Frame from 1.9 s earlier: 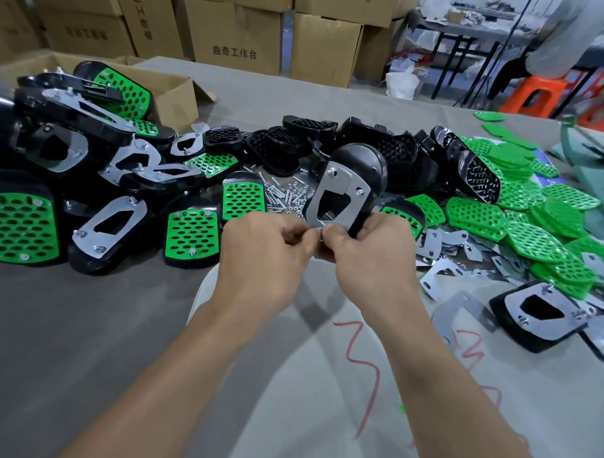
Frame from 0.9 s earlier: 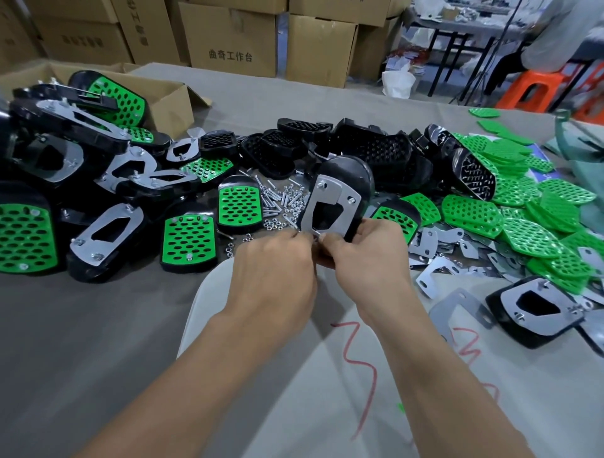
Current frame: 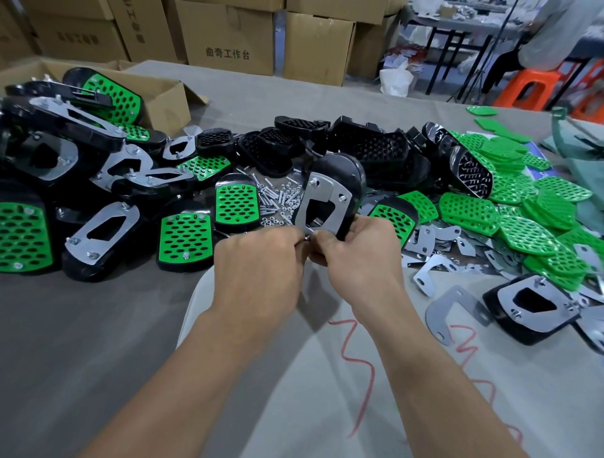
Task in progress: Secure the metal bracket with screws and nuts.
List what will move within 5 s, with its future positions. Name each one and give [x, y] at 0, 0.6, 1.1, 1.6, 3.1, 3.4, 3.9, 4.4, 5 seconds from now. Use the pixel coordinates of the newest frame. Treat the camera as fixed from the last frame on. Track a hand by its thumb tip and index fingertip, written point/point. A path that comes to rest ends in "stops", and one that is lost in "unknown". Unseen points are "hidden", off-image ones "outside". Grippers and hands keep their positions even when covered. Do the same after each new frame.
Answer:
black pedal with silver metal bracket: [329, 196] [325, 197] [331, 194] [328, 195] [329, 194] [328, 196] [338, 200] [312, 278] [312, 299]
left hand: [305, 244]/[296, 255] [303, 250]/[295, 252] [307, 238]/[301, 249] [306, 239]/[300, 247] [301, 227]/[314, 230] [296, 233]/[304, 232] [313, 226]/[314, 202] [288, 217]/[291, 214] [335, 271]/[341, 249]
right hand: [316, 232]/[313, 231] [316, 232]/[319, 237] [320, 228]/[320, 232] [318, 229]/[319, 238] [312, 228]/[311, 232] [308, 233]/[308, 229] [316, 235]/[312, 237] [318, 299]/[350, 320] [330, 262]/[323, 268]

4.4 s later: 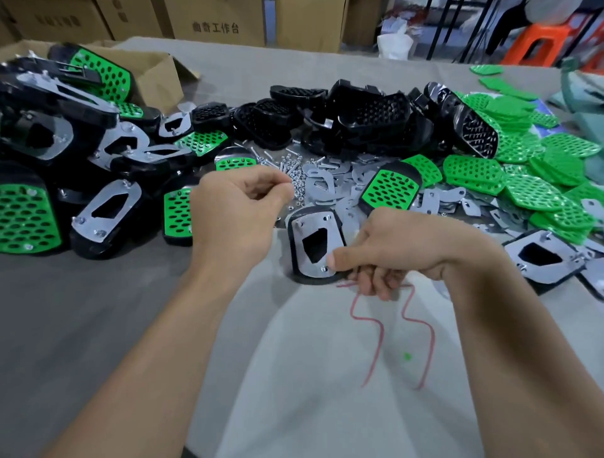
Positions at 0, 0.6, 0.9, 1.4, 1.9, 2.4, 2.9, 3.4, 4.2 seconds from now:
black pedal with silver metal bracket: [317, 244] [319, 260] [319, 260] [318, 255] [313, 256] [309, 257] [308, 255] [310, 260] [313, 260]
left hand: [290, 185]/[293, 180] [341, 234]/[345, 211] [315, 257]/[322, 253] [321, 269]/[323, 265] [327, 269]/[326, 267] [324, 271]/[324, 267] [322, 270]/[321, 269] [326, 267]/[323, 264] [322, 268]/[327, 265]
right hand: [324, 265]/[357, 283] [335, 226]/[328, 231] [377, 255]/[369, 259] [375, 270]/[373, 273] [332, 273]/[326, 274] [325, 273]/[325, 279] [337, 261]/[328, 266] [322, 267]/[349, 281] [316, 268]/[338, 278]

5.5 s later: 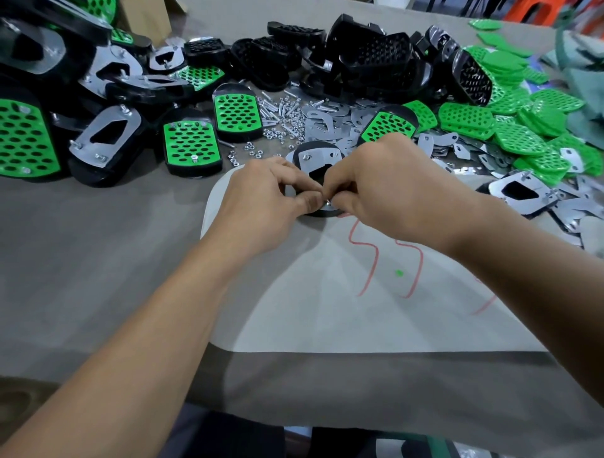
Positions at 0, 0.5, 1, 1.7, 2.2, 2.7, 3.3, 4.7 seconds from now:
right hand: [336, 195]/[323, 203] [328, 196]/[339, 206] [333, 192]/[330, 201] [330, 193]/[323, 199] [338, 192]/[332, 200] [335, 190]/[336, 196] [330, 189]/[335, 194] [342, 203]/[338, 207]

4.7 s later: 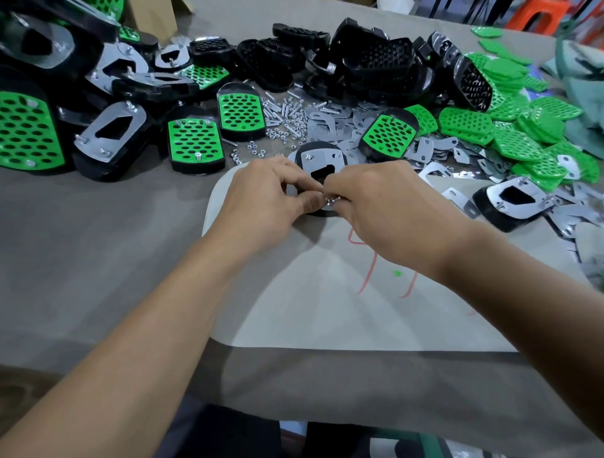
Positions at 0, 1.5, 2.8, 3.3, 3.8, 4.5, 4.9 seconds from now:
left hand: [324, 197]/[328, 190] [327, 197]/[330, 190] [326, 197]/[331, 189] [329, 196]/[332, 189] [327, 194]/[332, 188] [326, 198]/[341, 195] [333, 202]/[339, 195]
right hand: [343, 204]/[339, 207] [331, 199]/[336, 210] [327, 198]/[341, 204] [325, 191]/[346, 205] [338, 215]/[333, 195] [337, 211]/[338, 193] [335, 204]/[335, 190]

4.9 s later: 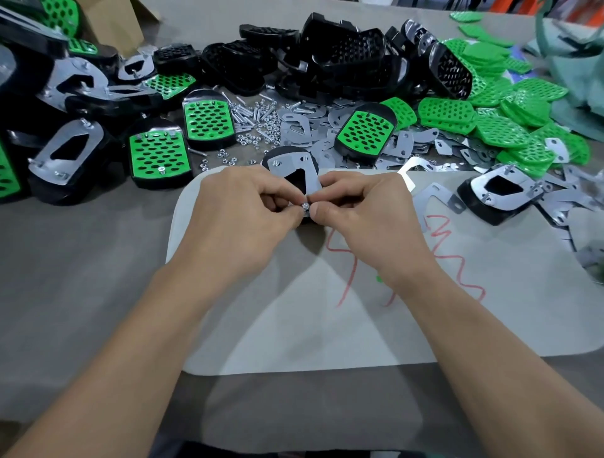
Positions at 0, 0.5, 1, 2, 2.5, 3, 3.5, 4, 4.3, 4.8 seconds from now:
black pedal with silver metal bracket: [295, 179] [296, 177] [295, 177] [291, 181] [292, 182] [297, 182] [295, 183] [302, 190] stops
small silver nut: [306, 206] [307, 207] [309, 207] [309, 209] [314, 207] [320, 179] [325, 154] [322, 136] [323, 134] [308, 154]
left hand: [305, 208]/[310, 200] [307, 208]/[315, 203] [307, 210]/[311, 203] [300, 219]/[303, 202] [312, 210]/[305, 199] [309, 208]/[299, 202] [307, 201]/[306, 198] [316, 166]/[303, 155] [313, 167]/[305, 156] [313, 162]/[305, 146]
right hand: [309, 210]/[307, 195] [310, 215]/[310, 199] [309, 215]/[310, 195] [320, 206]/[302, 206] [319, 197]/[314, 187] [341, 186]/[334, 183] [327, 163]/[329, 151] [318, 145]/[320, 131] [320, 146]/[321, 131] [307, 163]/[305, 149]

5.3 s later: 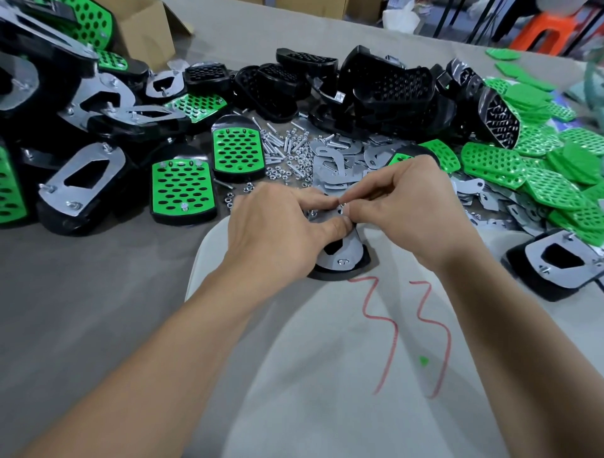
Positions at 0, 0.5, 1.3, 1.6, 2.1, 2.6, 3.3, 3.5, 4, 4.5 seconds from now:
right hand: [348, 209]/[341, 203] [347, 209]/[344, 209] [359, 201]/[345, 203] [356, 205]/[343, 202] [347, 210]/[348, 208] [354, 204]/[340, 199] [368, 201]/[353, 196] [366, 185]/[345, 189] [294, 152]/[292, 147] [350, 168]/[346, 163]

